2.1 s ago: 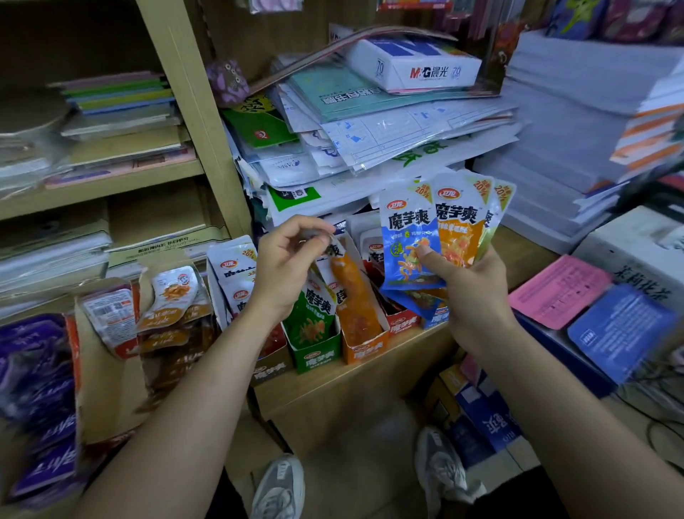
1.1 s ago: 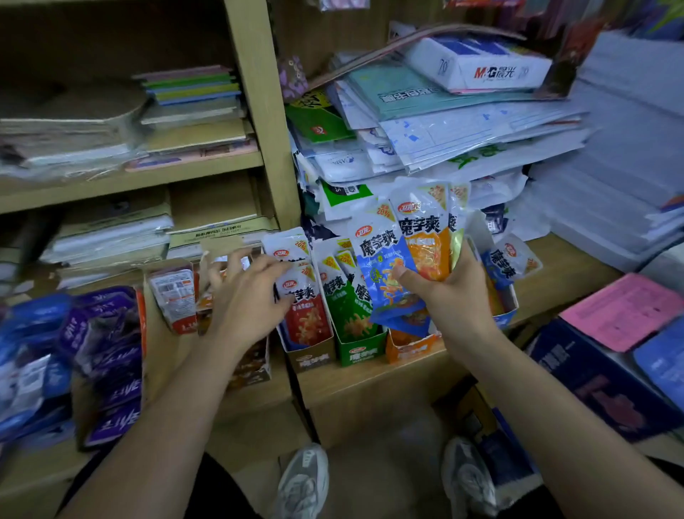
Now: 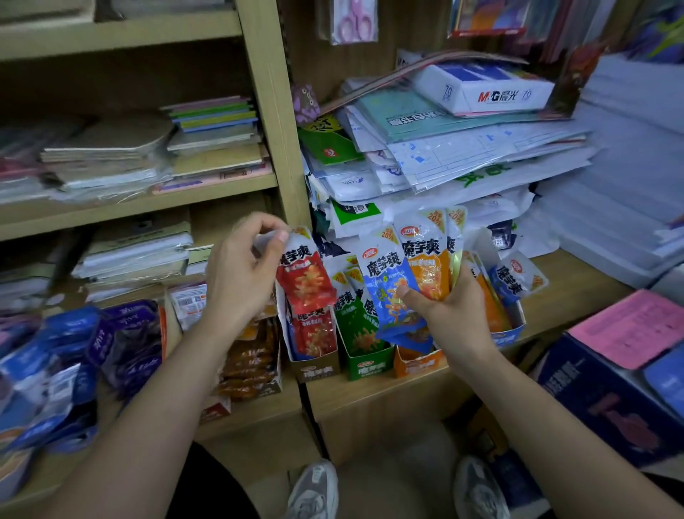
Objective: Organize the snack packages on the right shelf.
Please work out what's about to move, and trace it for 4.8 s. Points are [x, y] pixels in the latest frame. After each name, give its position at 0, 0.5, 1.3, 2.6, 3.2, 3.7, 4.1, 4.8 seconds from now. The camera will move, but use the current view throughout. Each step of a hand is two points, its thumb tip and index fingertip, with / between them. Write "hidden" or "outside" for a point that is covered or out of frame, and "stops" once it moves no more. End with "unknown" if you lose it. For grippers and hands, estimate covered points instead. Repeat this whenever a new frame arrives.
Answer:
bunch of konjac snack packets: [410, 270] [423, 273] [389, 289] [398, 292] [411, 286] [398, 292] [387, 297] [398, 294]
red konjac snack packet: [301, 272] [381, 274] [364, 303] [376, 295] [366, 255] [355, 267] [337, 276] [355, 268]
blue konjac snack packet: hidden hidden hidden [325, 247] [396, 298] [383, 307] [375, 313] [382, 307]
orange konjac snack packet: [425, 257] [436, 256] [405, 270] [419, 279] [439, 268] [420, 275] [412, 277] [419, 274]
left hand: [282, 228]/[286, 233] [355, 220]/[358, 222] [281, 371]/[306, 343] [317, 276]/[317, 274] [314, 294]/[314, 278] [307, 315]/[309, 301] [307, 313]/[307, 299] [294, 284]/[295, 296]
right hand: [397, 289]/[420, 268] [419, 267]/[412, 268] [372, 311]/[390, 279] [380, 308]/[396, 284] [395, 303]/[414, 277] [381, 311]/[403, 283] [373, 317]/[393, 287] [383, 312]/[403, 285]

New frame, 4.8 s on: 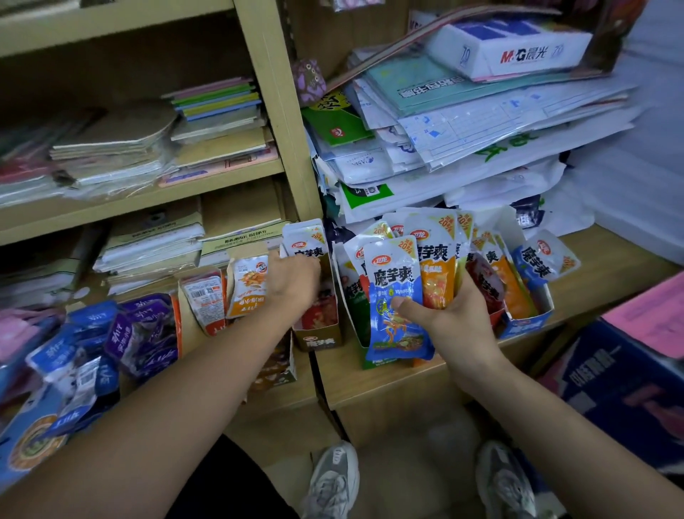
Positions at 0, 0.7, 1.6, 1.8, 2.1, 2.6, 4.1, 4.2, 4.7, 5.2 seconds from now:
bunch of konjac snack packets: [411, 282] [406, 284] [407, 285] [407, 284] [406, 286] [415, 281] [430, 292] [432, 292] [431, 289] [476, 297]
blue konjac snack packet: [394, 297] [394, 298] [395, 299] [395, 298] [394, 300] [419, 284] [440, 286] [441, 284] [444, 280] [498, 284]
red konjac snack packet: [320, 308] [320, 308] [272, 239] [299, 305] [268, 278] [369, 288] [401, 305] [406, 306] [408, 301] [457, 304]
brown snack display box: [318, 337] [318, 337] [291, 284] [302, 359] stops
olive konjac snack packet: hidden hidden hidden hidden hidden hidden [327, 302] [320, 297] [289, 273] [293, 271]
orange konjac snack packet: [434, 261] [431, 263] [436, 263] [435, 263] [434, 264] [446, 260] [460, 266] [464, 266] [467, 262] [525, 275]
left hand: [306, 273]/[306, 286] [310, 272]/[309, 275] [263, 226]/[259, 222] [299, 266]/[297, 267] [245, 248]/[240, 253] [347, 240]/[339, 248] [327, 316]/[321, 317] [318, 301]/[312, 308] [262, 264]/[257, 263] [454, 289]/[464, 295]
right hand: [395, 302]/[416, 273] [391, 304]/[414, 274] [392, 304]/[414, 272] [394, 302]/[412, 271] [393, 306]/[412, 274] [417, 278]/[411, 271] [412, 306]/[432, 270] [417, 306]/[437, 271] [417, 302]/[439, 264] [471, 309]/[478, 276]

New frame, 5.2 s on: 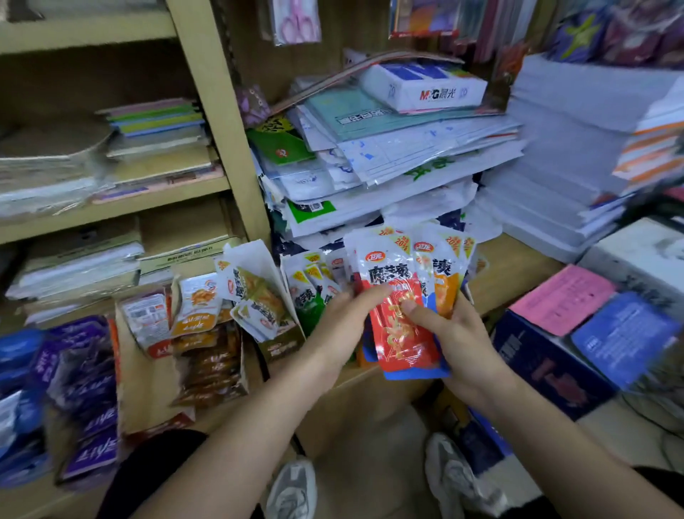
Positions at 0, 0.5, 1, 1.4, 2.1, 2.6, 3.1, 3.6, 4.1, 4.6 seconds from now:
bunch of konjac snack packets: [408, 294] [419, 287] [369, 275] [290, 267] [339, 279] [323, 260] [361, 253] [360, 258] [369, 261] [401, 284]
red konjac snack packet: hidden [393, 281] [340, 271] [266, 265] [318, 278] [307, 266] [342, 261] [341, 262] [351, 266] [404, 292]
blue konjac snack packet: [424, 282] [413, 285] [402, 288] [324, 282] [374, 296] [506, 224] [521, 223] [468, 248] [464, 265] [464, 265]
red konjac snack packet: [393, 302] [461, 301] [477, 281] [453, 243] [427, 267] [410, 282] [410, 282] [410, 282] hidden hidden
orange konjac snack packet: [445, 273] hidden hidden hidden [355, 229] [347, 249] [385, 247] [383, 247] [394, 251] [428, 255]
left hand: [389, 288]/[398, 293] [430, 288]/[412, 274] [376, 277]/[357, 267] [302, 265]/[281, 258] [353, 284]/[337, 271] [335, 263]/[314, 252] [373, 262]/[354, 246] [371, 262]/[350, 247] [382, 269]/[363, 255] [421, 320]/[394, 266]
right hand: [404, 304]/[409, 277] [445, 295]/[436, 286] [462, 277]/[459, 272] [452, 247]/[455, 263] [371, 302]/[384, 266] [513, 221]/[526, 232] [527, 230]/[525, 238] [471, 259]/[469, 262] [491, 265]/[484, 280] [389, 283]/[412, 247]

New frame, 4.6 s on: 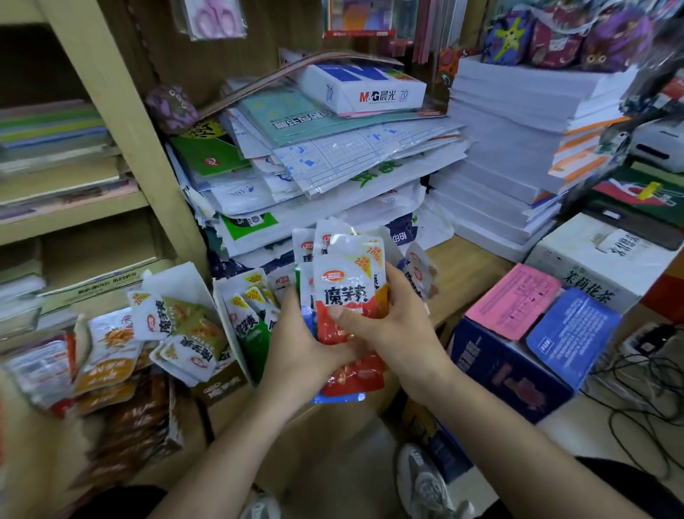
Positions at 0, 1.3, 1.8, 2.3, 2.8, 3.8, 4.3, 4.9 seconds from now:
bunch of konjac snack packets: [344, 308] [242, 294] [261, 302] [297, 318] [307, 310] [457, 279] [461, 278] [420, 295]
red konjac snack packet: [348, 316] [371, 266] [350, 291] hidden hidden hidden hidden hidden
red konjac snack packet: hidden [206, 233] [234, 232] [277, 245] [268, 278] [297, 240] [340, 274] hidden
green konjac snack packet: hidden [188, 241] [214, 240] [252, 257] [238, 283] [416, 259] [415, 259] [370, 269]
orange konjac snack packet: [372, 273] [267, 272] [290, 283] [322, 290] hidden hidden hidden [406, 297]
left hand: [369, 346]/[336, 287] [247, 288]/[229, 276] [272, 296]/[253, 279] [281, 300]/[286, 283] [275, 305]/[270, 292] [303, 254]/[292, 255] [351, 270]/[316, 227] [390, 278]/[390, 257]
right hand: [330, 309]/[355, 264] [387, 253]/[412, 288] [375, 274]/[376, 258] [294, 346]/[299, 295] [304, 321]/[304, 298] [449, 274]/[463, 261] [452, 274]/[462, 261] [424, 292]/[405, 275]

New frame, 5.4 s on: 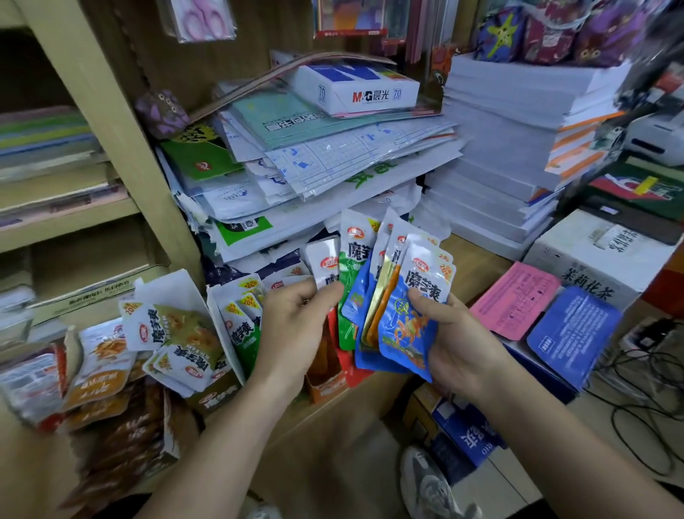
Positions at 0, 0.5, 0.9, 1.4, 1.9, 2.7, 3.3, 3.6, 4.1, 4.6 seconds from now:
bunch of konjac snack packets: [400, 302] [459, 277] [464, 278] [448, 284] [430, 283] [351, 307] [356, 304] [359, 302] [341, 318] [330, 349]
red konjac snack packet: [333, 300] [289, 266] [341, 279] [349, 307] [349, 307] hidden hidden hidden hidden hidden
green konjac snack packet: [355, 268] [410, 254] [406, 259] [391, 262] [374, 265] [305, 300] [225, 301] [190, 299] [274, 330] [270, 337]
olive-yellow konjac snack packet: [382, 284] [441, 260] [437, 264] [423, 267] [408, 270] [341, 288] [341, 288] [346, 286] [330, 299] [263, 296]
orange konjac snack packet: [385, 302] [399, 297] [410, 293] [422, 289] [408, 295] [335, 321] [333, 313] [337, 313] [322, 328] [303, 355]
left hand: [339, 282]/[348, 306] [279, 249]/[266, 240] [328, 261]/[312, 229] [319, 288]/[322, 259] [282, 293]/[294, 259] [234, 329]/[233, 283] [167, 296]/[165, 302] [129, 299]/[121, 310] [279, 322]/[257, 303] [292, 332]/[276, 313]
right hand: [405, 295]/[392, 275] [456, 273]/[456, 263] [459, 274]/[468, 263] [450, 276]/[451, 258] [432, 282]/[430, 257] [355, 303]/[348, 280] [354, 299]/[352, 280] [359, 296]/[356, 280] [346, 313]/[332, 297] [325, 345]/[310, 326]

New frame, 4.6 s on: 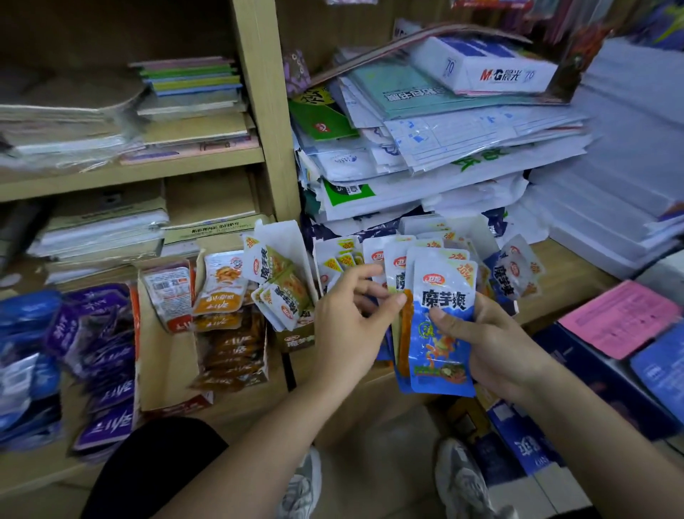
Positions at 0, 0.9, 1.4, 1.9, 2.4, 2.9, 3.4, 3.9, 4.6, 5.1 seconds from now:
bunch of konjac snack packets: [433, 317] [409, 293] [400, 293] [425, 315] [488, 361] [601, 339] [548, 317] [521, 322] [496, 339] [472, 334]
olive-yellow konjac snack packet: [361, 258] [246, 228] [277, 265] stops
orange konjac snack packet: [406, 316] [387, 292] [384, 280] [392, 292] [433, 321] [403, 248] [404, 264] [429, 315] hidden hidden
blue konjac snack packet: hidden hidden hidden hidden hidden [569, 318] [519, 300] [496, 296] [430, 308] [408, 292]
left hand: [399, 293]/[385, 272] [228, 233]/[219, 243] [353, 276]/[332, 250] [371, 274]/[377, 258] [438, 312]/[440, 296] [396, 244]/[387, 231] [396, 249]/[382, 223] [431, 260]/[427, 250] [434, 321]/[407, 342] [408, 303]/[413, 287]
right hand: [431, 311]/[414, 291] [411, 285]/[405, 265] [408, 282]/[391, 267] [429, 304]/[409, 286] [483, 346]/[475, 318] [592, 329]/[606, 312] [540, 313]/[556, 290] [528, 320]/[517, 299] [493, 332]/[483, 322] [481, 321]/[470, 300]

